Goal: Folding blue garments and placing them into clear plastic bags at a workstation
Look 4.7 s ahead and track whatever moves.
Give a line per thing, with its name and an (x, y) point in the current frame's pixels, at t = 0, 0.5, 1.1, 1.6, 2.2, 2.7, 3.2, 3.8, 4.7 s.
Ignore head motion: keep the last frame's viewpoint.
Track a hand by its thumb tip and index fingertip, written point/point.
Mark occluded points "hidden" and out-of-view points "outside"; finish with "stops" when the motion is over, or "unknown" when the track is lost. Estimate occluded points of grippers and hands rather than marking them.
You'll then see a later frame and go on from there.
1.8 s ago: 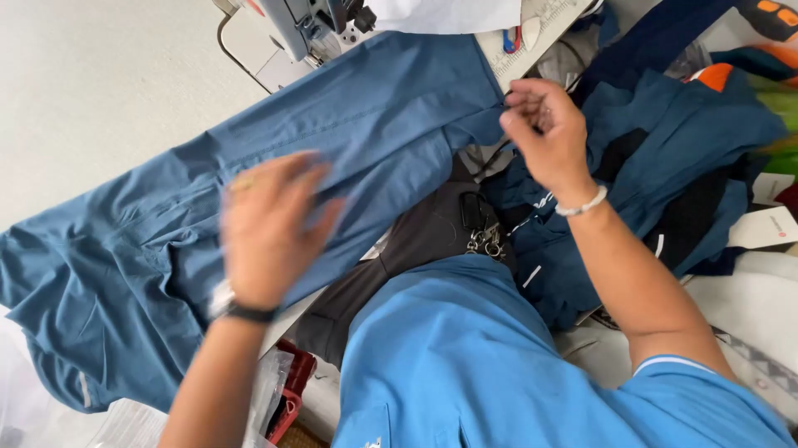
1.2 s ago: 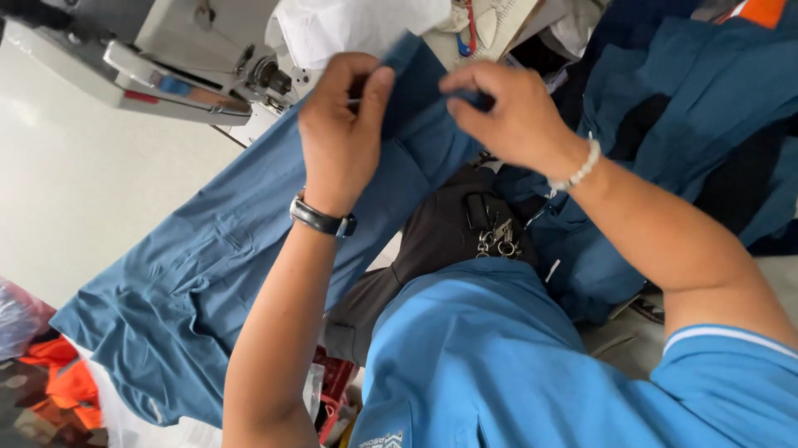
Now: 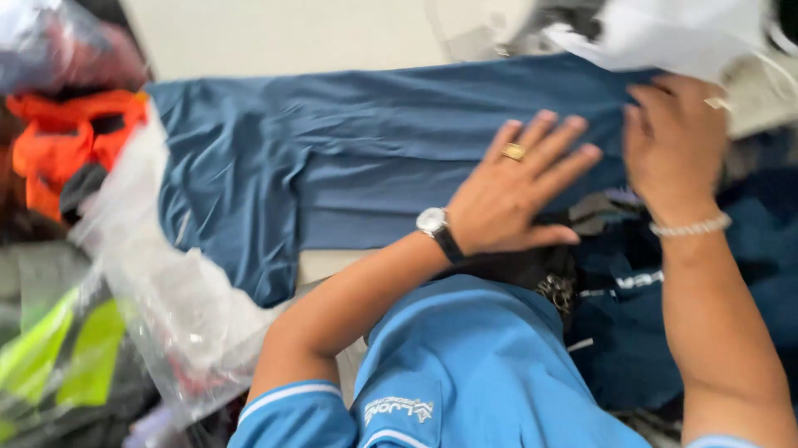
blue long-sleeve garment: (368, 156) (334, 165) (295, 176) (259, 194) (351, 158) (378, 155) (381, 153) (379, 151) (355, 154)
left hand: (580, 235)/(591, 148) (265, 282)/(255, 276) (111, 300)/(124, 297) (439, 290)/(429, 255) (259, 138)/(242, 108) (244, 132)/(226, 112) (262, 134)/(250, 120) (253, 112)/(242, 102) (225, 111)/(152, 78)

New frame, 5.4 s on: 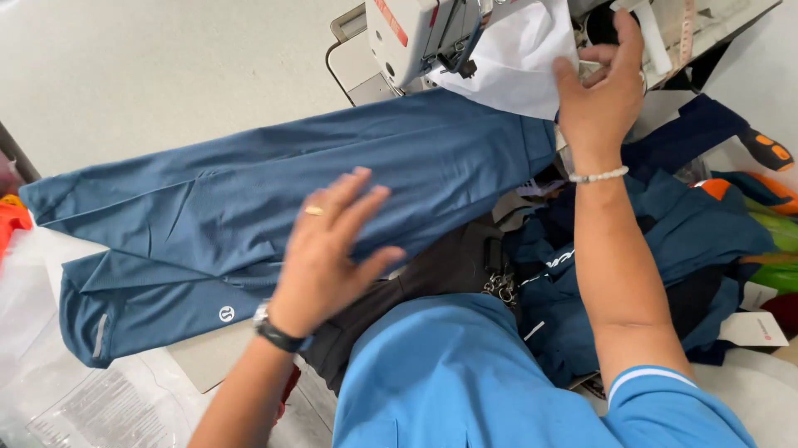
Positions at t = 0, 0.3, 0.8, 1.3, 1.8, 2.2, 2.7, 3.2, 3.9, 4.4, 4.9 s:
blue long-sleeve garment: (287, 199) (287, 199) (287, 199) (287, 199) (287, 199) (287, 199) (287, 199) (287, 199) (281, 215) (240, 223) (216, 219)
white tissue paper sheet: (511, 65) (511, 65) (484, 119) (432, 159) (446, 165) (454, 163) (464, 163) (450, 163) (437, 164) (407, 170) (367, 184)
left hand: (398, 248)/(381, 191) (487, 204)/(474, 165) (467, 153)/(457, 147) (382, 183)/(368, 181) (376, 154)/(336, 121) (353, 157)/(366, 115) (410, 203)/(400, 140) (338, 189)/(306, 138) (42, 334)/(79, 288) (15, 327)/outside outside
right hand: (562, 57)/(621, 19) (576, 92)/(616, 71) (514, 207)/(523, 202) (521, 152)/(559, 116) (535, 166)/(548, 136) (539, 159)/(551, 126) (422, 216)/(423, 153) (361, 225)/(351, 153) (313, 249)/(296, 177) (286, 255)/(267, 181) (256, 271)/(234, 202)

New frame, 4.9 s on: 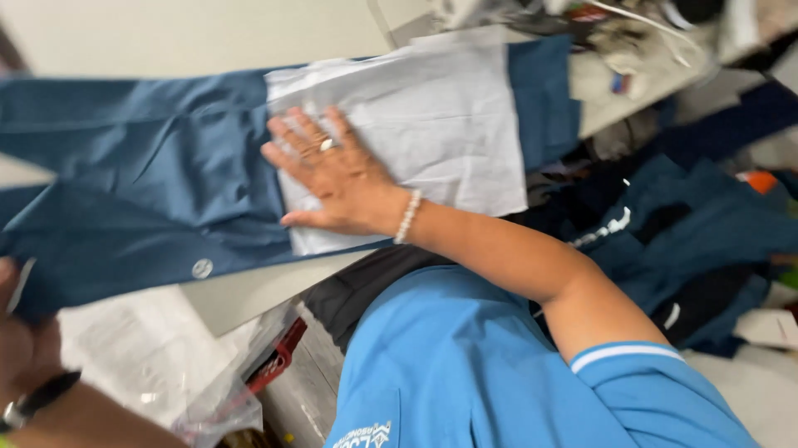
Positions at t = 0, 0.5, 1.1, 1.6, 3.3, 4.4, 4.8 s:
blue long-sleeve garment: (243, 162) (255, 165) (271, 169) (289, 173) (168, 182) (292, 169) (314, 167)
white tissue paper sheet: (399, 143) (393, 142) (412, 151) (430, 142) (87, 259) (228, 221) (380, 173)
right hand: (282, 222)/(264, 146) (567, 147)/(591, 141) (579, 161)/(587, 158) (578, 135)/(599, 127) outside (407, 133)/(408, 116) (326, 38)/(330, 35)

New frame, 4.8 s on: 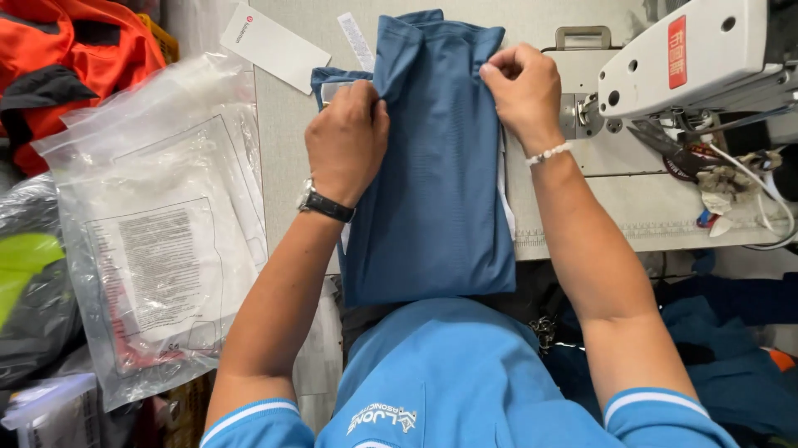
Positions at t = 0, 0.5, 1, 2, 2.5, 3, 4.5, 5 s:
blue long-sleeve garment: (430, 168) (418, 165) (424, 169) (423, 165) (424, 166) (428, 165) (426, 135) (423, 142)
white tissue paper sheet: (505, 199) (521, 126) (521, 126) (521, 126) (521, 126) hidden (419, 28) (433, 23)
left hand: (378, 106)/(369, 109) (348, 91)/(325, 83) (339, 74)/(318, 68) (328, 57)/(317, 60) (328, 45)/(318, 47) (357, 81)/(360, 82) (376, 98)/(372, 81) (371, 61)/(359, 52)
right hand: (486, 70)/(490, 69) (502, 99)/(494, 96) (489, 155)/(491, 155) (445, 38)/(447, 28) (425, 97)/(439, 87) (477, 102)/(459, 99) (469, 84)/(463, 73) (479, 47)/(479, 57)

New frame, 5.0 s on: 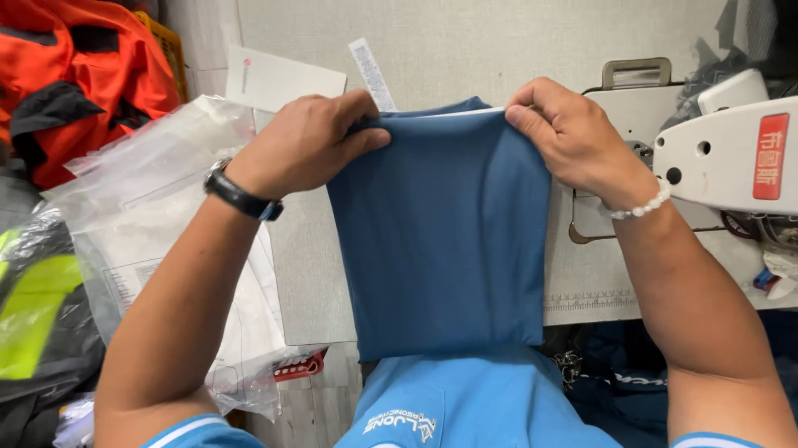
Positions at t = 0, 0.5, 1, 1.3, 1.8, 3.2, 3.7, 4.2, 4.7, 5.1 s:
blue long-sleeve garment: (443, 230) (438, 221) (435, 232) (436, 237) (441, 241) (439, 202) (435, 219) (438, 230) (442, 234) (441, 225)
white tissue paper sheet: (455, 113) (461, 112) (429, 121) (435, 130) (442, 128) hidden hidden hidden hidden (442, 103)
left hand: (383, 138)/(368, 123) (357, 121)/(333, 103) (365, 147)/(361, 132) (362, 133)/(367, 139) (382, 211)/(366, 203) (377, 139)/(343, 109) (377, 198)/(376, 129) (414, 114)/(400, 65) (428, 112)/(430, 119) (412, 155)/(392, 92)
right hand: (510, 112)/(508, 117) (508, 118)/(513, 114) (482, 141)/(491, 116) (490, 139)/(492, 136) (486, 237)/(498, 228) (508, 133)/(535, 79) (473, 188)/(481, 130) (474, 109)/(490, 64) (465, 125)/(450, 57) (479, 118)/(502, 95)

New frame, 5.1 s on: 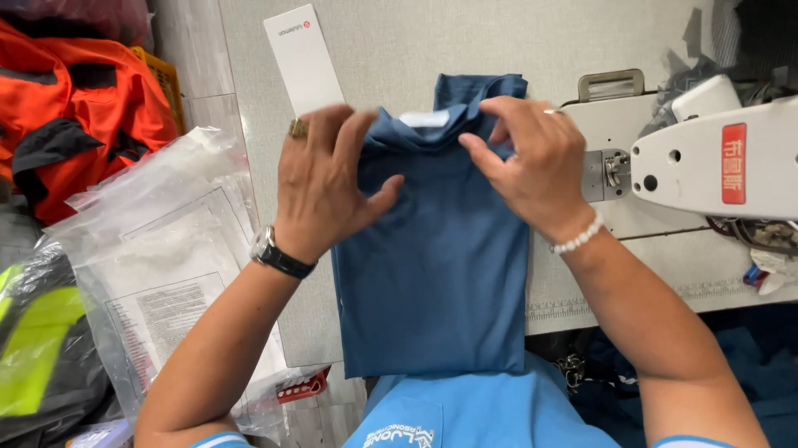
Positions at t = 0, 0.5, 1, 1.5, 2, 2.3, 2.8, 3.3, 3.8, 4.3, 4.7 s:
blue long-sleeve garment: (430, 236) (433, 221) (433, 225) (439, 249) (449, 260) (441, 257) (438, 260) (443, 257) (457, 268) (438, 270) (424, 279)
left hand: (398, 170)/(375, 112) (411, 194)/(406, 148) (409, 195)/(400, 139) (422, 193)/(431, 158) (426, 210)/(443, 199) (442, 205)/(432, 187) (464, 157)/(461, 155) (486, 145)/(476, 151) (510, 129)/(496, 144) (482, 130)/(486, 142) (412, 200)/(390, 168)
right hand: (461, 131)/(481, 109) (466, 168)/(469, 136) (469, 192)/(476, 135) (485, 190)/(486, 172) (478, 218)/(464, 215) (484, 235)/(468, 227) (479, 279)/(454, 265) (477, 257)/(463, 248) (469, 259)/(429, 251) (451, 271)/(443, 241) (433, 267)/(386, 223)

